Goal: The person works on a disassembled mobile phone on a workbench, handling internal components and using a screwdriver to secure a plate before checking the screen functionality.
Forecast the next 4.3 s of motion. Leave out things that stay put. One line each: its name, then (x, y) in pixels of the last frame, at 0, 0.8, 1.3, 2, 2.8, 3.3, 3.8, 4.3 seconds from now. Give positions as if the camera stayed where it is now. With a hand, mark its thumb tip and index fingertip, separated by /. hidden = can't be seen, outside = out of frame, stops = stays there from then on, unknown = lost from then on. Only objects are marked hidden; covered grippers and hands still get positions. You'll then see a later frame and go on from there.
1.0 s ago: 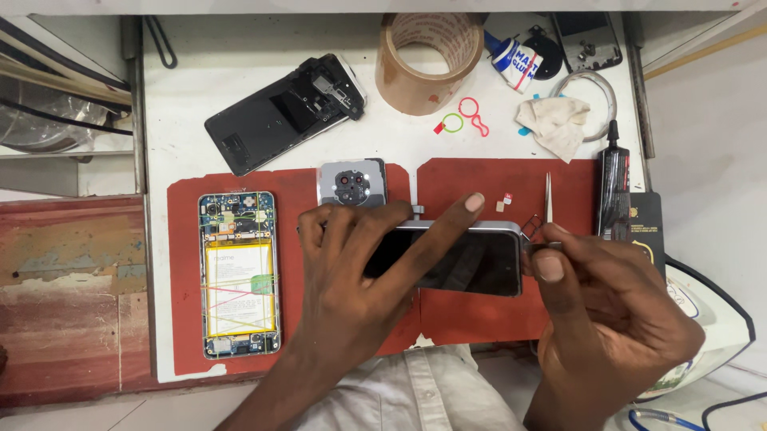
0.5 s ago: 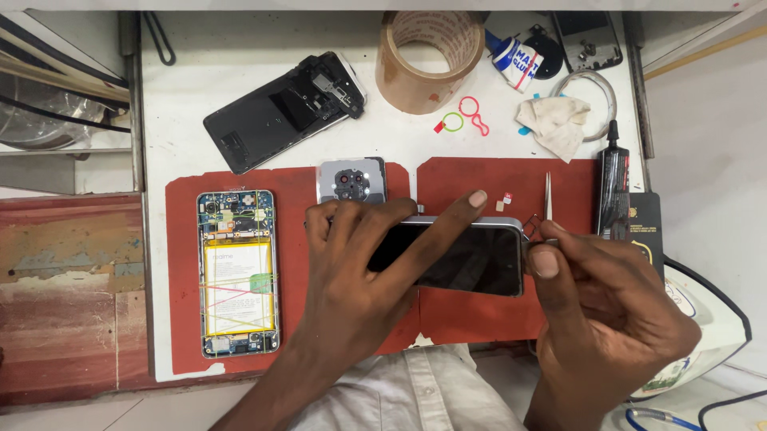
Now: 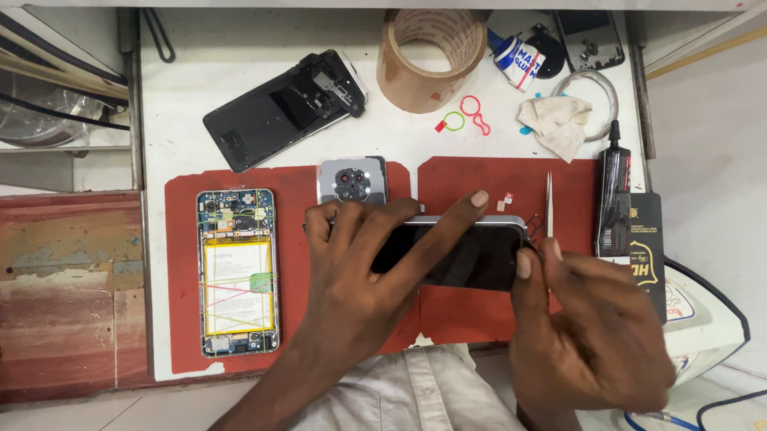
lavender smartphone with open back and purple lock screen: (423, 250) (393, 244) (355, 243) (304, 256) (287, 249) (286, 252) stops
small flat metal pry tool: (533, 248) (506, 237) (492, 232) (457, 227) (421, 222) stops
left hand: (422, 250)/(471, 206) (393, 277)/(458, 198) (358, 250)/(416, 190) (308, 290)/(352, 198) (282, 272)/(340, 196) (253, 273)/(339, 202) (257, 267)/(342, 203) (256, 276)/(335, 206)
right hand: (529, 253)/(556, 245) (514, 222)/(508, 220) (465, 221)/(463, 216) (423, 213)/(411, 208) (397, 228)/(397, 206) (392, 236)/(390, 213) (396, 236)/(390, 219) (399, 233)/(387, 216)

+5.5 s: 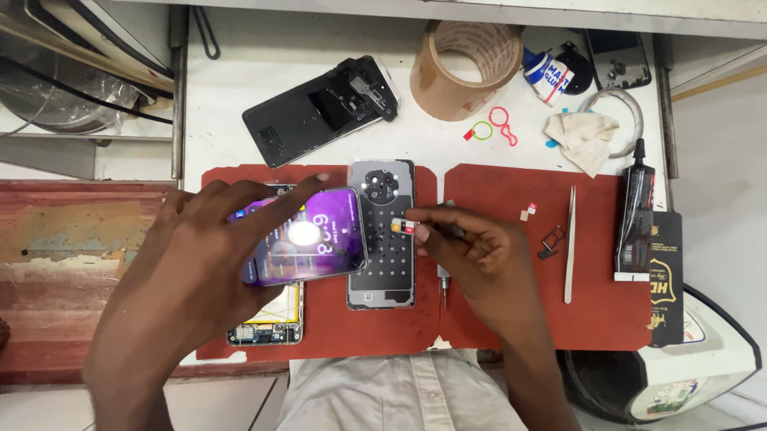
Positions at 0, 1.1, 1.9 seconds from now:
lavender smartphone with open back and purple lock screen: (276, 239) (367, 243) (539, 366)
left hand: (274, 282)/(307, 180) (479, 348)/(450, 184) (428, 362)/(496, 315)
right hand: (423, 234)/(413, 216) (507, 254)/(479, 252) (634, 282)/(575, 284)

